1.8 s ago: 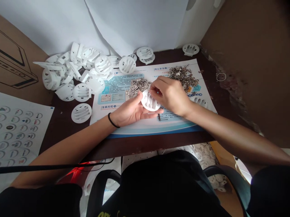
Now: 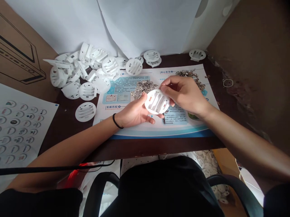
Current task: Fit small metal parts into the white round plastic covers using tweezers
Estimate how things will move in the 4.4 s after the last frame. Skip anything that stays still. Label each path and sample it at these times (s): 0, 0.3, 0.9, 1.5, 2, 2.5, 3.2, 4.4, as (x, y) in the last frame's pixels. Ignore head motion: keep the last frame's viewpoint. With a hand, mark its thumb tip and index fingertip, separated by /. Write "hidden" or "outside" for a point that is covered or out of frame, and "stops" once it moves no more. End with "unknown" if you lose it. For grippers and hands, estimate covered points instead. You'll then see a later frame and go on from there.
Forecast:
left hand: (147, 89)/(165, 95) (146, 88)/(165, 97) (149, 89)/(165, 97) (151, 89)/(165, 97) (156, 94)/(167, 98) (155, 93)/(167, 97) (157, 93)/(166, 96) (155, 90)/(164, 94)

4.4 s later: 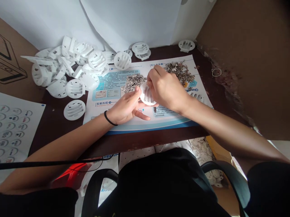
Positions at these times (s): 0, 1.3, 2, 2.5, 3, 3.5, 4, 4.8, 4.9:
white round slotted plastic cover: (148, 93) (148, 94) (148, 94) (147, 94) (148, 93) (148, 93) (147, 92) (142, 93) (142, 93)
left hand: (142, 83)/(154, 88) (135, 80)/(151, 86) (138, 81)/(153, 86) (138, 82)/(153, 89) (139, 81)/(154, 89) (140, 82)/(154, 87) (137, 82)/(153, 87) (128, 77)/(148, 86) (126, 76)/(149, 86)
right hand: (151, 83)/(147, 82) (148, 82)/(150, 85) (150, 82)/(149, 87) (150, 86)/(149, 92) (150, 81)/(150, 86) (151, 80)/(148, 83) (151, 84)/(145, 87) (147, 84)/(150, 84) (146, 85)/(150, 85)

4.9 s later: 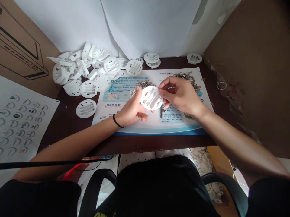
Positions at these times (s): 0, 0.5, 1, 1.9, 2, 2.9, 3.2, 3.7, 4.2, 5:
white round slotted plastic cover: (151, 98) (153, 100) (148, 98) (149, 105) (150, 105) (143, 95) (143, 94) (148, 102) stops
dark metal tweezers: (161, 111) (161, 111) (161, 111) (161, 111) (161, 111) (161, 111) (167, 97) (166, 82) (156, 90) (153, 94)
left hand: (139, 82)/(158, 93) (139, 84)/(158, 96) (149, 97)/(156, 93) (150, 115)/(165, 96) (150, 115)/(166, 97) (142, 84)/(150, 90) (136, 81)/(152, 87) (143, 90)/(160, 93) (144, 88)/(162, 93) (142, 86)/(156, 98)
right hand: (157, 91)/(160, 92) (154, 92)/(160, 93) (157, 99)/(156, 99) (163, 106)/(157, 113) (161, 106)/(155, 112) (159, 102)/(167, 106) (164, 87)/(170, 94) (165, 81)/(162, 82) (155, 89)/(153, 88) (151, 93)/(152, 96)

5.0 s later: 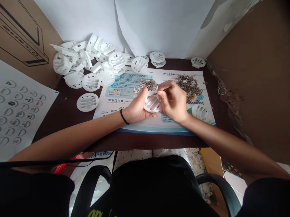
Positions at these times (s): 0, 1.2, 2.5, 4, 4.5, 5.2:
dark metal tweezers: (164, 90) (163, 90) (167, 90) (171, 86) (169, 98) (178, 81)
left hand: (147, 84)/(160, 97) (146, 84)/(163, 97) (147, 83)/(162, 95) (158, 99)/(157, 106) (155, 104)/(156, 112) (155, 103)/(161, 98)
right hand: (158, 91)/(157, 94) (160, 92)/(160, 95) (156, 94)/(161, 95) (160, 98)/(158, 100) (160, 97)/(161, 102) (168, 80)/(166, 79)

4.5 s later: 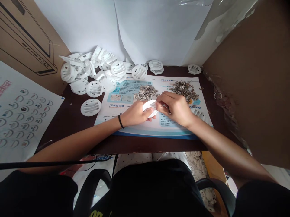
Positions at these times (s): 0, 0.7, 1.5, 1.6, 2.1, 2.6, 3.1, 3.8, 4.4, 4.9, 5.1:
dark metal tweezers: (164, 105) (171, 91) (164, 94) (163, 95) (162, 96) (162, 96) (168, 94) (163, 98) (164, 97) (163, 100) (162, 100)
left hand: (154, 109)/(155, 116) (154, 108)/(159, 103) (146, 90)/(161, 104) (146, 91)/(162, 104) (146, 90)/(159, 105) (145, 91)/(158, 105) (145, 91)/(158, 106) stops
right hand: (158, 102)/(159, 107) (165, 88)/(164, 86) (158, 91)/(159, 99) (156, 93)/(159, 101) (155, 94)/(158, 101) (155, 94)/(158, 103) (164, 89)/(162, 99) (156, 100)/(159, 104) (156, 100)/(158, 104) (156, 101)/(161, 105) (157, 101)/(163, 105)

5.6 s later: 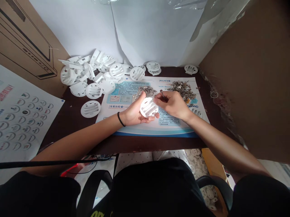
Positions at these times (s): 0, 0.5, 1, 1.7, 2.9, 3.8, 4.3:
dark metal tweezers: (162, 96) (161, 99) (164, 93) (159, 97) (161, 95) (161, 102) (162, 100)
left hand: (145, 89)/(158, 106) (145, 90)/(159, 106) (146, 96)/(159, 106) (145, 95)/(155, 104) (144, 89)/(158, 103) (149, 95)/(156, 109) (148, 93)/(156, 107)
right hand: (154, 100)/(156, 104) (154, 100)/(158, 105) (158, 88)/(160, 95) (152, 95)/(155, 101) (157, 98)/(155, 98) (153, 103)/(156, 105) (153, 103)/(154, 104)

